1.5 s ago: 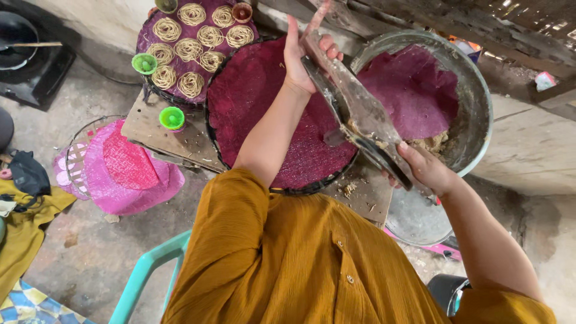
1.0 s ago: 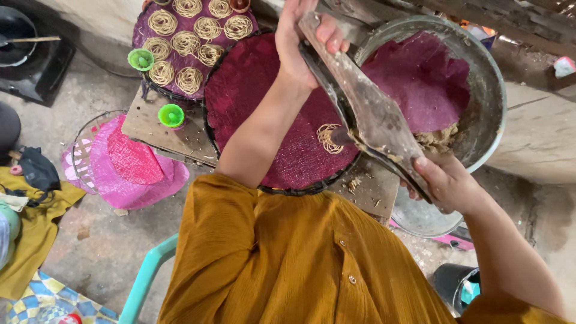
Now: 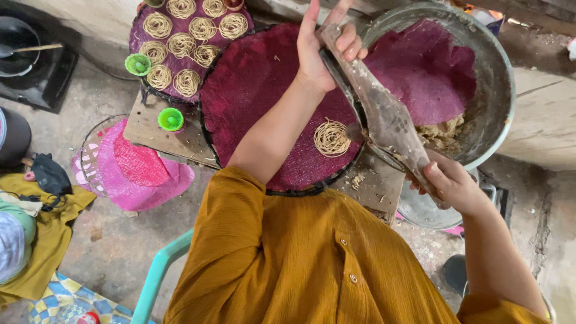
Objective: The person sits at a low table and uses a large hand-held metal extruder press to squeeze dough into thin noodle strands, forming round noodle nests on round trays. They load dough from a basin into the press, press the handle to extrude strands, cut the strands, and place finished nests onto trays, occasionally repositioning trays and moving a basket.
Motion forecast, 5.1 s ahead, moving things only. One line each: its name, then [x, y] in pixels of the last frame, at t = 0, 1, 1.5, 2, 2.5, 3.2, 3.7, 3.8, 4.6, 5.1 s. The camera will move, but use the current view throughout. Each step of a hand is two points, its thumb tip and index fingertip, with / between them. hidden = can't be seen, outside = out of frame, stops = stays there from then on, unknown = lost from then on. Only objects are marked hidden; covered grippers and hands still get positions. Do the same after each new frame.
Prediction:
dark press handle with metal dough cylinder: [364, 128] [327, 151] [316, 160] [290, 141] [296, 137] [323, 137] [330, 110] [337, 102] [410, 118] [366, 53]
wooden press handle with white plunger: [385, 119] [345, 136] [335, 146] [308, 132] [311, 126] [343, 123] [350, 93] [360, 80] [512, 214] [486, 99]
long wooden dough spatula: [443, 167] [443, 167] [443, 167] [443, 167] [443, 167] [443, 167] [443, 167] [443, 167] [443, 167] [476, 153]
left hand: [312, 2]/outside [242, 36]/[279, 22] [222, 46]/[264, 33] [196, 32]/[231, 29] [272, 113]/[288, 123] [267, 168]/[275, 153] [340, 97]/[322, 89] [346, 95]/[330, 89] [390, 127]/[395, 108] [414, 89]/[419, 53]
right hand: [425, 163]/[409, 161] [392, 165]/[391, 184] [391, 182]/[386, 184] [355, 165]/[352, 157] [352, 167]/[343, 164] [375, 176]/[362, 176] [369, 146]/[363, 145] [379, 139]/[376, 127] [575, 145]/outside [447, 143]/[466, 115]

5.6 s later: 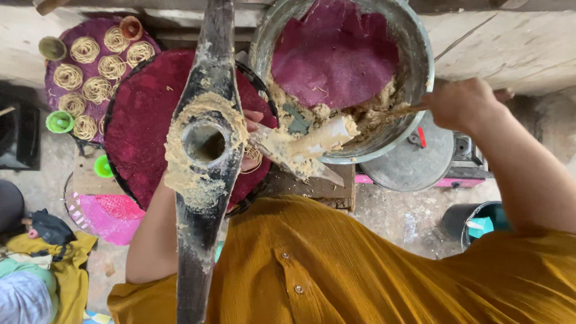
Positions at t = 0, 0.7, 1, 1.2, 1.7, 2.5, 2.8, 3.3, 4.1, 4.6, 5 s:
dark press handle with metal dough cylinder: [205, 142] [248, 150] [251, 151] [245, 151] [300, 98] [303, 78] [312, 83] [298, 67] [325, 85] [315, 76] [324, 89]
wooden press handle with white plunger: [284, 149] [299, 158] [303, 160] [296, 163] [318, 136] [306, 132] [307, 132] [302, 125] [318, 132] [314, 133] [312, 139]
long wooden dough spatula: [423, 106] [412, 100] [404, 111] [406, 111] [435, 86] [401, 115] [432, 93] [428, 83] [411, 83] [420, 94] [394, 109]
left hand: [254, 164]/[253, 130] [254, 134]/[268, 120] [285, 169]/[280, 129] [274, 172]/[271, 132] [298, 112]/[295, 89] [300, 86]/[297, 73] [309, 90]/[306, 77] [298, 79]/[293, 73] [318, 91]/[315, 81] [309, 86]/[307, 75] [319, 92]/[315, 83]
right hand: [435, 107]/[428, 108] [406, 113]/[406, 108] [394, 121]/[395, 120] [395, 121]/[400, 122] [451, 97]/[443, 84] [400, 98]/[399, 94] [422, 81]/[433, 72] [421, 75]/[438, 64] [360, 101]/[368, 83] [418, 77]/[437, 69] [363, 107]/[363, 102]

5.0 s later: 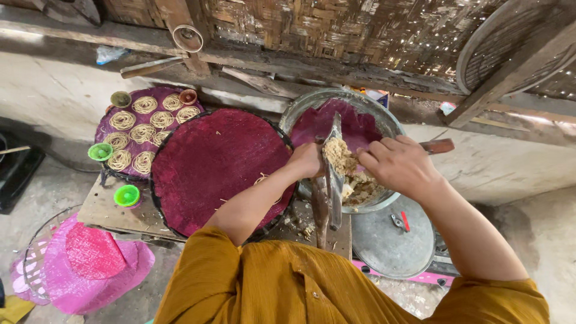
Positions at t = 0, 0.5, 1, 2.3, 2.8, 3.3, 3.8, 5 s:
dark press handle with metal dough cylinder: [334, 157] [340, 145] [335, 142] [349, 151] [293, 103] [295, 91] [353, 134] [189, 192]
wooden press handle with white plunger: [320, 196] [347, 193] [332, 185] [322, 191] [326, 172] [333, 169] [342, 107] [273, 161]
long wooden dough spatula: [396, 153] [372, 170] [384, 180] [404, 172] [403, 184] [386, 180] [418, 175] [378, 195]
left hand: [331, 159]/[327, 153] [334, 149]/[331, 139] [330, 145]/[324, 142] [339, 161]/[332, 153] [312, 133]/[319, 113] [308, 120]/[317, 106] [345, 140]/[346, 122] [201, 198]/[204, 157]
right hand: [371, 160]/[371, 155] [374, 179]/[376, 176] [378, 180]/[389, 176] [401, 175]/[410, 170] [401, 186]/[408, 183] [378, 183]/[386, 176] [411, 178]/[421, 178] [296, 174]/[257, 150]

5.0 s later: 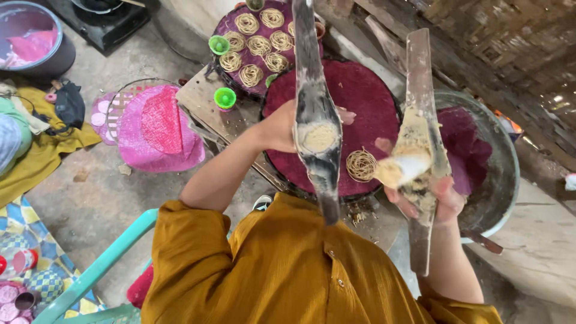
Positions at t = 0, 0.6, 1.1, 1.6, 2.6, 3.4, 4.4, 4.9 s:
dark press handle with metal dough cylinder: [319, 138] [319, 132] [312, 130] [312, 140] [302, 153] [338, 131] [333, 142] [366, 132]
wooden press handle with white plunger: [421, 155] [354, 108] [351, 124] [337, 130] [326, 147] [360, 122] [352, 139] [389, 130]
left hand: [328, 150]/[349, 112] [319, 139]/[321, 122] [275, 95]/[308, 56] [253, 37]/[285, 21] [230, 49]/[265, 28] [298, 16]/[330, 8] [280, 24]/[317, 11] [331, 6]/outside
right hand: [446, 182]/[404, 133] [336, 162]/[364, 117] [374, 176]/[346, 152] [375, 166]/[355, 175] [367, 202]/[359, 192] [384, 167]/[376, 173] [372, 184]/[375, 181] [419, 176]/[404, 179]

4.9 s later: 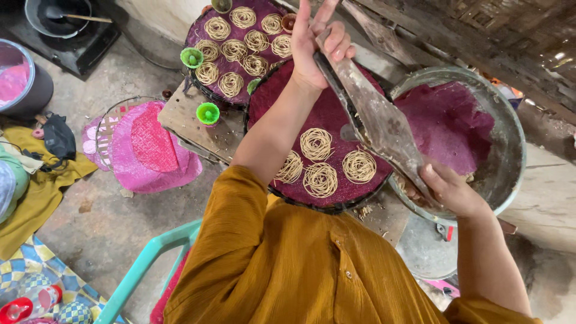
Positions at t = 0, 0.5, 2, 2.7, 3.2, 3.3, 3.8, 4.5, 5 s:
dark press handle with metal dough cylinder: [362, 131] [373, 126] [371, 136] [432, 134] [493, 181] [488, 197] [443, 161] [411, 137] [397, 150]
wooden press handle with white plunger: [385, 126] [396, 123] [384, 131] [455, 124] [534, 215] [575, 229] [570, 199] [465, 178] [448, 178]
long wooden dough spatula: [504, 226] [504, 226] [504, 226] [504, 226] [504, 226] [504, 226] [504, 226] [491, 216] [480, 209]
left hand: [303, 5]/outside [316, 6]/outside [381, 102]/[375, 114] [403, 126]/[414, 86] [470, 177]/[474, 172] [459, 192]/[465, 187] [443, 180]/[464, 157] [435, 170]/[454, 143] [416, 183]/[440, 156]
right hand: [423, 167]/[408, 169] [426, 154]/[417, 162] [409, 170]/[409, 159] [452, 176]/[437, 172] [522, 200]/[571, 188] [526, 218]/[556, 210] outside [485, 215]/[486, 218] [471, 213]/[473, 219]

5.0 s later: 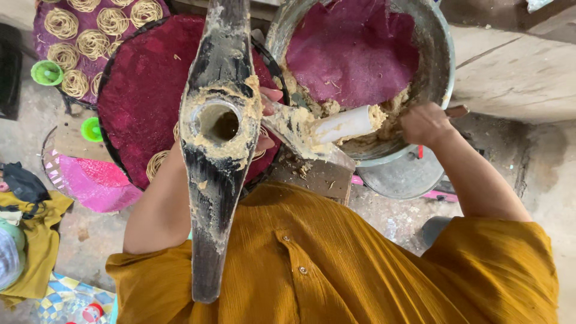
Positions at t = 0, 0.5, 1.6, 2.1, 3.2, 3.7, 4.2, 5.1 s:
dark press handle with metal dough cylinder: [219, 122] [246, 103] [264, 107] [254, 87] [308, 55] [328, 73] [304, 44] [323, 46]
wooden press handle with white plunger: [297, 131] [287, 148] [298, 147] [283, 143] [306, 117] [310, 127] [320, 120] [323, 115]
long wooden dough spatula: [419, 121] [438, 122] [377, 136] [432, 131] [499, 79] [416, 112] [429, 90] [418, 84]
left hand: [272, 146]/[267, 113] [267, 131]/[266, 97] [276, 135]/[277, 96] [267, 120]/[265, 78] [308, 79]/[300, 65] [311, 84]/[309, 74] [309, 56]/[303, 38] [313, 69]/[313, 54]
right hand: [411, 129]/[416, 134] [441, 126]/[437, 113] [359, 137]/[356, 132] [441, 138]/[434, 127] [456, 81]/[484, 66] [386, 108]/[386, 94] [425, 91]/[447, 71] [413, 92]/[425, 80]

